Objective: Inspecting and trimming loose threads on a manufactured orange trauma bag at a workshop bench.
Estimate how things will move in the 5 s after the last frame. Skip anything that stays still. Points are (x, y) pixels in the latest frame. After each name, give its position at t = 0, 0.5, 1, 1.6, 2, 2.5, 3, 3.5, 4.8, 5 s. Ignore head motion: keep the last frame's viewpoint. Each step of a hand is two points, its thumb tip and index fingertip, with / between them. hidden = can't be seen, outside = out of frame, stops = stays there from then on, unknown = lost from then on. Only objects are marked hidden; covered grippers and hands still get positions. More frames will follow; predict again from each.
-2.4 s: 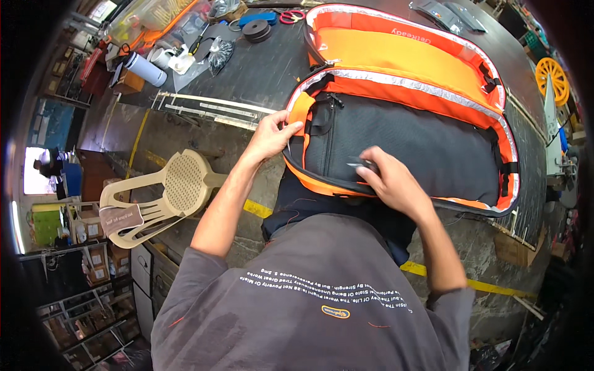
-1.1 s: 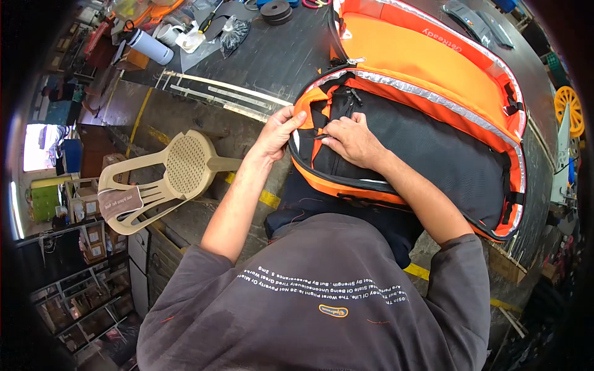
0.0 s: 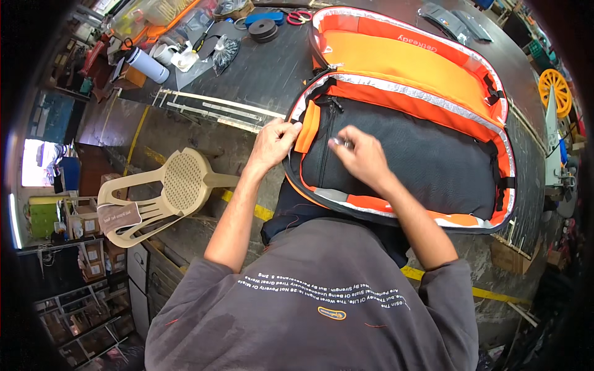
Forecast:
small metal thread snips: (343, 143) (350, 119) (374, 143) (371, 129) (362, 141) (384, 129) (374, 132) (391, 128) (362, 145) (362, 143)
left hand: (300, 130)/(290, 139) (320, 138)/(323, 132) (329, 118)/(340, 117) (343, 130)/(343, 120) (339, 131)/(340, 114) (337, 132)/(340, 117) (341, 138)/(343, 126) (353, 141)/(348, 135) (344, 119)/(345, 123) (344, 119)/(344, 123)
right hand: (332, 141)/(340, 138) (343, 124)/(351, 119) (356, 132)/(362, 122) (361, 125)/(361, 130) (348, 137)/(351, 130) (364, 129)/(363, 127) (362, 131)/(360, 139) (375, 125)/(370, 134) (353, 144)/(359, 143) (353, 141)/(358, 141)

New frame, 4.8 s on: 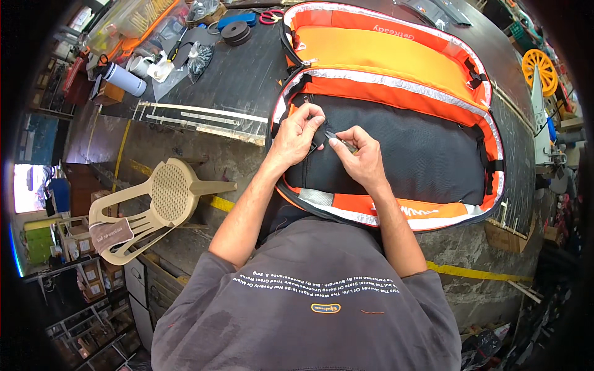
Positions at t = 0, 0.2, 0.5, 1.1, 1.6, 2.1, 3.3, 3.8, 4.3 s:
small metal thread snips: (342, 141) (342, 139) (338, 140) (337, 139) (359, 129) (375, 117) (345, 148) (352, 147) (408, 109)
left hand: (321, 116)/(322, 120) (321, 116)/(321, 120) (320, 115)/(321, 119) (321, 118)/(322, 121) (324, 122)/(323, 125) (325, 145)/(335, 133) (326, 134)/(320, 129) (326, 136)/(320, 131) (298, 113)/(297, 114)
right hand: (333, 140)/(339, 139) (332, 138)/(337, 137) (329, 140)/(334, 139) (329, 138)/(332, 139) (345, 124)/(343, 127) (363, 112)/(357, 118) (334, 148)/(343, 150) (336, 155)/(340, 143) (390, 109)/(387, 112)

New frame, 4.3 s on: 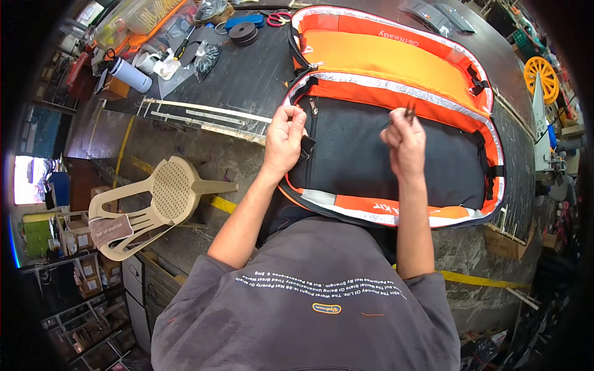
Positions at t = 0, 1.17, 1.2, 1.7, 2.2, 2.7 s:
small metal thread snips: (410, 113) (359, 126) (359, 127) (350, 136) (345, 143) (346, 146)
left hand: (303, 115)/(302, 116) (324, 130)/(327, 133) (323, 130)/(326, 133) (323, 135)/(321, 142) stops
right hand: (393, 113)/(390, 116) (339, 124)/(338, 128) (337, 126)/(337, 128) (337, 133)/(338, 129) (338, 146)/(346, 139) (338, 150)/(346, 143)

